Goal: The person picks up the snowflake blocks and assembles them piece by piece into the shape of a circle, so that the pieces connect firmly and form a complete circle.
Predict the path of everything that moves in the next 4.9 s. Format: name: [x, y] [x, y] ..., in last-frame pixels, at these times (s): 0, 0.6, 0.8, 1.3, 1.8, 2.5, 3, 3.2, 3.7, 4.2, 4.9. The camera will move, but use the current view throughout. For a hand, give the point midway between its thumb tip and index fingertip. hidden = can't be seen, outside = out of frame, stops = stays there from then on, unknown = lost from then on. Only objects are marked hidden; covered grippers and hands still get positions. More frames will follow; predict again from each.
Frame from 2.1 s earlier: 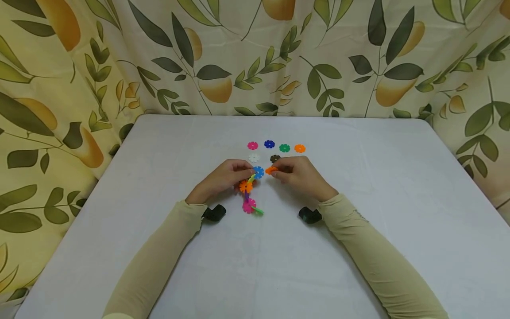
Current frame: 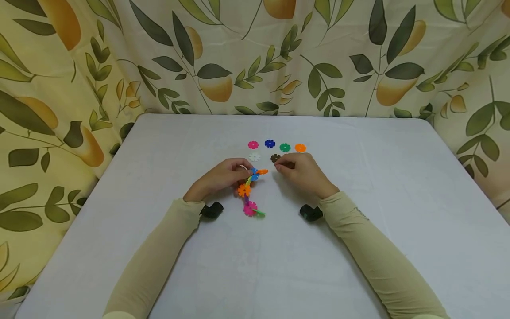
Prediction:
multicolored snowflake block chain: [244, 191] [242, 192] [242, 192] [241, 193] [241, 195] [242, 195] [242, 196] [242, 196] [240, 200] [239, 198] [239, 204]
orange snowflake block: [262, 172] [258, 172] [259, 172] [257, 172] [257, 173] [255, 172] [255, 173] [255, 173] [255, 177] [254, 176] [249, 178]
brown snowflake block: [276, 158] [276, 158] [276, 158] [275, 158] [276, 163] [272, 164] [264, 170] [263, 170] [261, 173] [260, 171] [257, 174]
right hand: [284, 167] [285, 151] [285, 151] [284, 159] [286, 160] [281, 161] [272, 166] [270, 168] [266, 171] [272, 162] [265, 156]

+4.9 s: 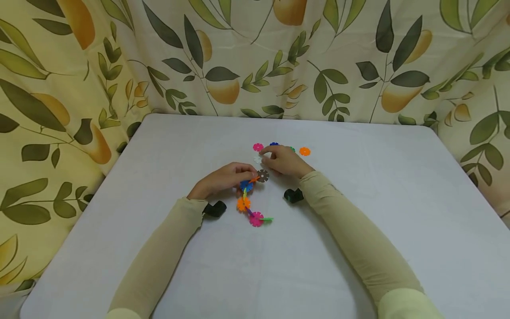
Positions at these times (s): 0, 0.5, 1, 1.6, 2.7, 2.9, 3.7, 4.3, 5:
white snowflake block: [259, 159] [261, 159] [265, 160] [272, 169] [271, 174] [269, 175] [266, 178] [268, 173] [264, 175]
right hand: [270, 158] [271, 161] [279, 160] [282, 167] [279, 178] [278, 179] [276, 182] [276, 178] [305, 163]

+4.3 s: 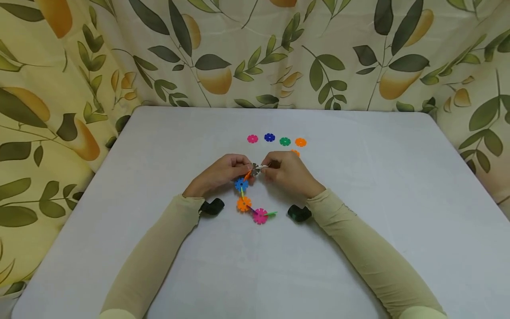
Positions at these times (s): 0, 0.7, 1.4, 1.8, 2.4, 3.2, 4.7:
multicolored snowflake block chain: [244, 204] [243, 203] [241, 207] [241, 208] [242, 210] [243, 210] [243, 216]
orange snowflake block: [247, 175] [245, 176] [241, 180] [242, 181] [242, 184] [242, 184] [239, 189]
brown snowflake block: [255, 169] [252, 172] [250, 178] [252, 178] [251, 180] [251, 180] [244, 181]
white snowflake block: [262, 167] [259, 169] [254, 172] [256, 171] [259, 174] [258, 173] [251, 176]
orange snowflake block: [295, 153] [293, 153] [295, 156] [291, 157] [272, 167] [267, 172] [259, 172]
right hand: [271, 171] [301, 155] [305, 156] [302, 157] [282, 166] [276, 170] [290, 141]

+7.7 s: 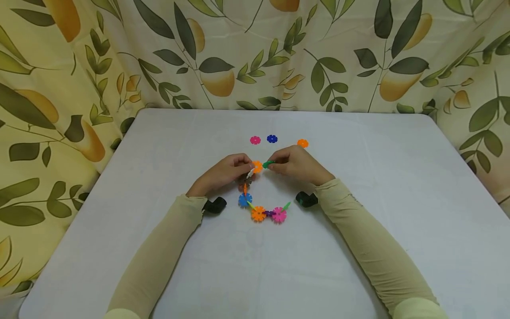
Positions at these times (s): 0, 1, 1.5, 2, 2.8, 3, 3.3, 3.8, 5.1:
dark blue snowflake block: [272, 138] [272, 138] [272, 138] [272, 138] [271, 138] [272, 141] [273, 144] [275, 150] [275, 160]
right hand: [278, 168] [277, 170] [273, 170] [273, 168] [276, 136] [278, 140] [282, 144] [284, 150] [286, 156]

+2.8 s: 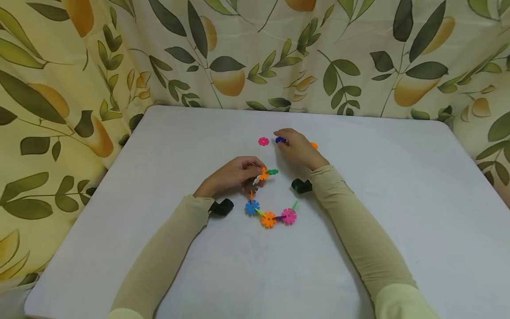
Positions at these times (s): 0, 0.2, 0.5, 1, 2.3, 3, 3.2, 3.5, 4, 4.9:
brown snowflake block: [253, 188] [255, 188] [254, 188] [253, 191] [254, 190] [254, 190] [253, 191] [249, 193] [245, 194] [249, 195]
dark blue snowflake block: [280, 140] [282, 142] [282, 146] [284, 152] [284, 162] [278, 167] [277, 168] stops
right hand: [286, 138] [287, 142] [291, 146] [293, 152] [295, 159] [287, 163] [285, 164] [282, 165] [280, 166] [284, 154]

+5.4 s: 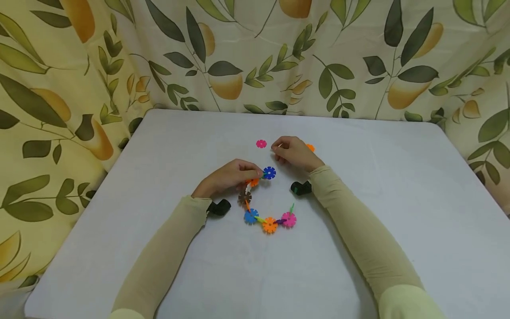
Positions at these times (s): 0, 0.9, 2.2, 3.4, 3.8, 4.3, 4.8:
multicolored snowflake block chain: [269, 225] [269, 227] [278, 226] [281, 222] [280, 224] [277, 227] [275, 228]
orange snowflake block: [254, 182] [252, 182] [247, 186] stops
dark blue snowflake block: [269, 173] [266, 171] [262, 174] [262, 172] [262, 172] stops
pink snowflake block: [261, 144] [262, 145] [276, 162] [273, 170] [271, 170] [269, 171] [267, 172]
right hand: [281, 150] [271, 145] [287, 163] [282, 174] [281, 175] [279, 178] [277, 179]

